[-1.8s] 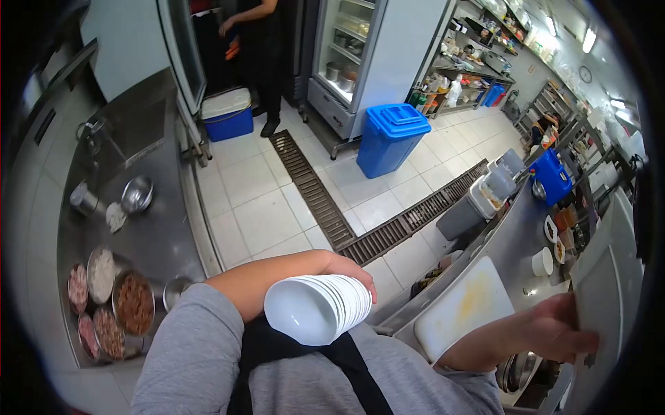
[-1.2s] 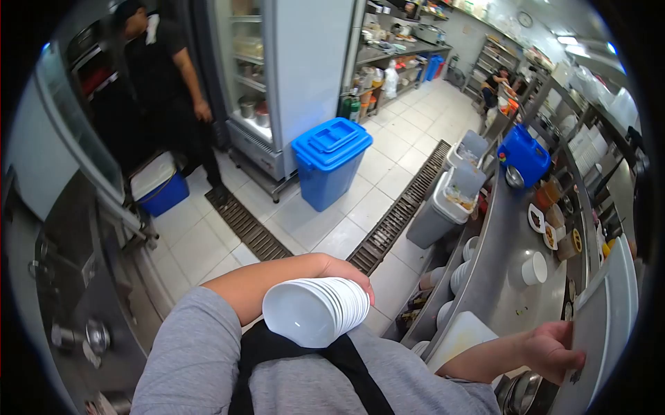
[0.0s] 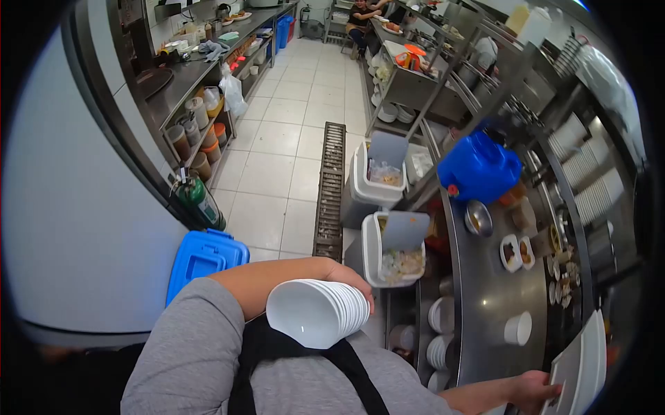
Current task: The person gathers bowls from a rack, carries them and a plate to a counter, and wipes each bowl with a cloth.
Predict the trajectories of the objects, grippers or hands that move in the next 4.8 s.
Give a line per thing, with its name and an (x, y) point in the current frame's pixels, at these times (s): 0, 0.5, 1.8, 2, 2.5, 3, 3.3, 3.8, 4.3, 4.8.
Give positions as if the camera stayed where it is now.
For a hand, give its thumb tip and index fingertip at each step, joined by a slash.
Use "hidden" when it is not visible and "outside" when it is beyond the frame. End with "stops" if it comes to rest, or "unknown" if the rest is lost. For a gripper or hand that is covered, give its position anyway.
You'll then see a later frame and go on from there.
stack of white rectangular plates: (578, 373) (511, 75) outside (250, 11) (209, 47) (182, 68) stops
stack of larger white bowls: (308, 313) (301, 138) (234, 43) (222, 44) (198, 44) (204, 39) (205, 38) (203, 32) (203, 39) (198, 44)
stack of small white bowls: (354, 307) (343, 162) (254, 53) (240, 52) (208, 59) (205, 58) (206, 56) (204, 60) (202, 64) (201, 68)
left hand: (370, 297)/(372, 310) (343, 128)/(348, 140) (248, 36)/(253, 38) (235, 36)/(240, 38) (202, 41)/(207, 42) (198, 40)/(203, 42) (200, 39)/(205, 40) (199, 41)/(203, 43) (195, 52)/(198, 54) (190, 59)/(193, 62)
right hand: (566, 383)/(574, 394) (509, 97)/(514, 108) outside (257, 10)/(256, 9) (213, 40)/(211, 40) (188, 58)/(184, 59) (188, 60)/(183, 62) (199, 28)/(192, 31) (200, 35)/(194, 39) (195, 41)/(191, 45)

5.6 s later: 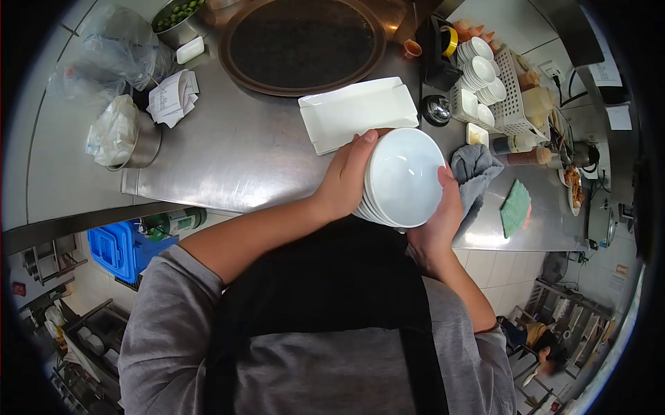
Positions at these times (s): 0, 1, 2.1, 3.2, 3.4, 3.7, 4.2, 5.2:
grey cloth: (473, 176) (473, 176) (434, 224) (411, 215) (451, 211) (424, 213) (406, 183) (456, 192)
stack of larger white bowls: (403, 177) (249, 184) (276, 154) stops
stack of small white bowls: (366, 205) (379, 187) stops
small white bowl: hidden (378, 185) (378, 185) (378, 185) (382, 185) (402, 184) (383, 159) (314, 83)
left hand: (366, 127)/(399, 134) (210, 173)/(236, 160) (365, 218)/(369, 147) (371, 220)/(380, 157) (371, 226)/(377, 207) (389, 188)/(390, 184) (403, 222)/(417, 212) (276, 144)/(290, 128)
right hand: (445, 166)/(427, 148) (265, 165)/(253, 146) (436, 227)/(467, 204) (407, 203)/(401, 179) (477, 190)/(456, 179) (463, 220)/(450, 198) (418, 215)/(433, 181) (506, 180)/(510, 159)

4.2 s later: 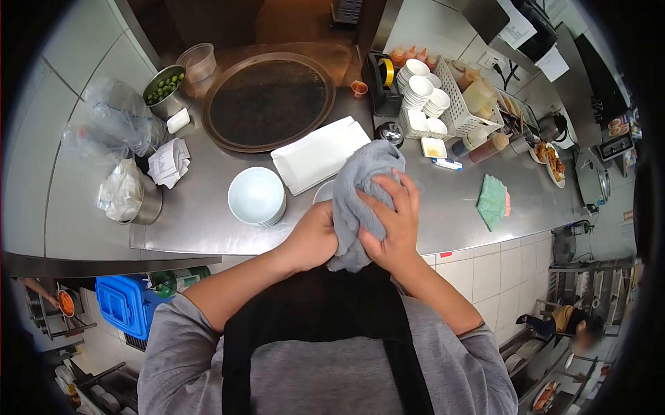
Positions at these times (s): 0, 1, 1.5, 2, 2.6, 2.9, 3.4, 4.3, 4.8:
grey cloth: (361, 197) (406, 193) (344, 196) (352, 192) (359, 192) (373, 192) (376, 185) (392, 200) (379, 185)
small white bowl: (330, 178) (266, 133) (217, 169) stops
small white bowl: (327, 195) (327, 195) (327, 195) (327, 195) (327, 195) (327, 195) (327, 195) (355, 169) (364, 163)
left hand: (355, 222)/(367, 212) (247, 176)/(253, 164) (214, 195)/(221, 183) (303, 195)/(307, 168) (325, 182)/(324, 172) (320, 195)/(314, 168) (336, 219)/(331, 213) (350, 193)/(354, 187) (354, 186)/(370, 183)
right hand: (365, 213)/(367, 182) (432, 163)/(435, 146) (319, 233)/(320, 189) (324, 228)/(332, 209) (339, 224)/(338, 199) (383, 187)/(390, 173) (352, 203)/(352, 199) (380, 224)/(400, 190) (374, 175)/(374, 155)

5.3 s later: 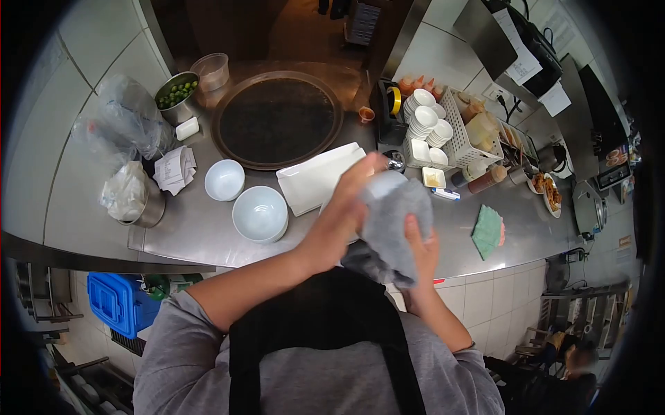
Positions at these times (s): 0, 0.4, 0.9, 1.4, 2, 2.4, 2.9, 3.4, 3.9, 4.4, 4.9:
grey cloth: (395, 230) (362, 245) (365, 248) (371, 192) (413, 193) (402, 204) (352, 217) (360, 217) (372, 227) (378, 222) (371, 243)
small white bowl: (382, 189) (359, 199) (356, 189) (346, 173) (275, 165) (239, 162) (223, 175) stops
left hand: (376, 212)/(382, 170) (337, 164)/(369, 167) (327, 153)/(366, 169) (325, 179)/(354, 178) (361, 221)/(373, 216) (236, 185)/(240, 180) (227, 193)/(229, 184) (328, 246)/(318, 194) (331, 241)/(327, 191) (351, 243)/(339, 186) (351, 238)/(343, 187)
right hand: (408, 214)/(399, 202) (362, 248)/(358, 224) (367, 235)/(360, 215) (365, 211)/(373, 181) (394, 202)/(392, 188) (398, 197)/(404, 177) (327, 240)/(330, 216) (341, 246)/(334, 221) (339, 237)/(342, 228) (357, 215)/(356, 203) (366, 225)/(363, 219)

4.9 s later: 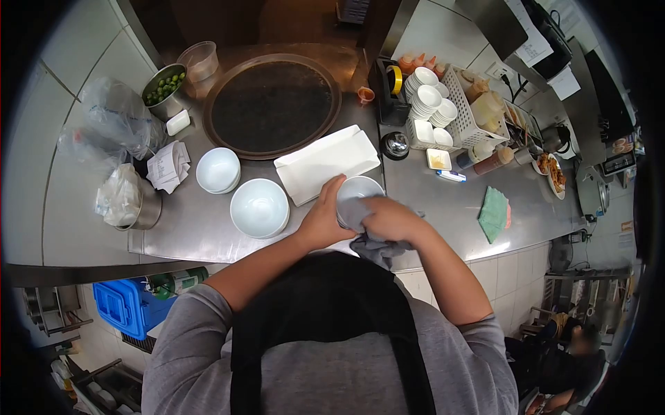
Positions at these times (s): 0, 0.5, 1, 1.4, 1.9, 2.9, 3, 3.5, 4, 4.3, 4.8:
grey cloth: (377, 233) (404, 229) (392, 215) (389, 218) (393, 224) (386, 207) (373, 226) (391, 234) (386, 213) (377, 227) (368, 228)
small white bowl: (359, 200) (359, 193) (377, 184) (381, 207) (390, 184) (379, 171) (380, 174) (417, 182) (413, 174) stops
left hand: (357, 229)/(346, 175) (362, 222)/(359, 219) (361, 197)/(369, 195) (371, 207)/(383, 200) (374, 192)/(386, 186) (361, 177)/(361, 135) (342, 150)/(377, 147) (353, 226)/(349, 173) (352, 226)/(331, 174) (352, 232)/(340, 179) (349, 228)/(336, 178)
right hand: (371, 215)/(369, 208) (430, 219)/(438, 197) (374, 218)/(386, 197) (397, 186)/(390, 173) (415, 159)/(408, 146) (385, 193)/(384, 175) (368, 212)/(375, 191) (413, 194)/(416, 183) (351, 204)/(350, 178) (361, 229)/(351, 223) (341, 209)/(342, 198)

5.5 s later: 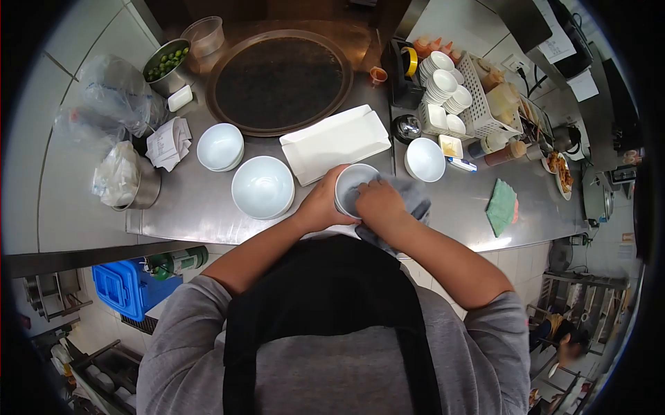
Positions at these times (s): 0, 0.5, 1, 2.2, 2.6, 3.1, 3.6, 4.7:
grey cloth: (400, 207) (416, 214) (405, 208) (406, 202) (405, 217) (402, 207) (390, 221) (392, 212)
small white bowl: (359, 189) (363, 188) (399, 191) (394, 177) (431, 156) stops
left hand: (356, 220)/(349, 163) (355, 218)/(354, 211) (375, 192)/(388, 182) (359, 152)/(372, 141) (361, 213)/(340, 154) (361, 215)/(342, 155) (360, 205)/(348, 151) (367, 206)/(358, 153)
right hand: (365, 203)/(361, 194) (445, 194)/(442, 176) (386, 179)/(387, 158) (392, 224)/(391, 204) (428, 173)/(429, 166) (355, 197)/(354, 181) (361, 188)/(352, 178) (369, 192)/(367, 186)

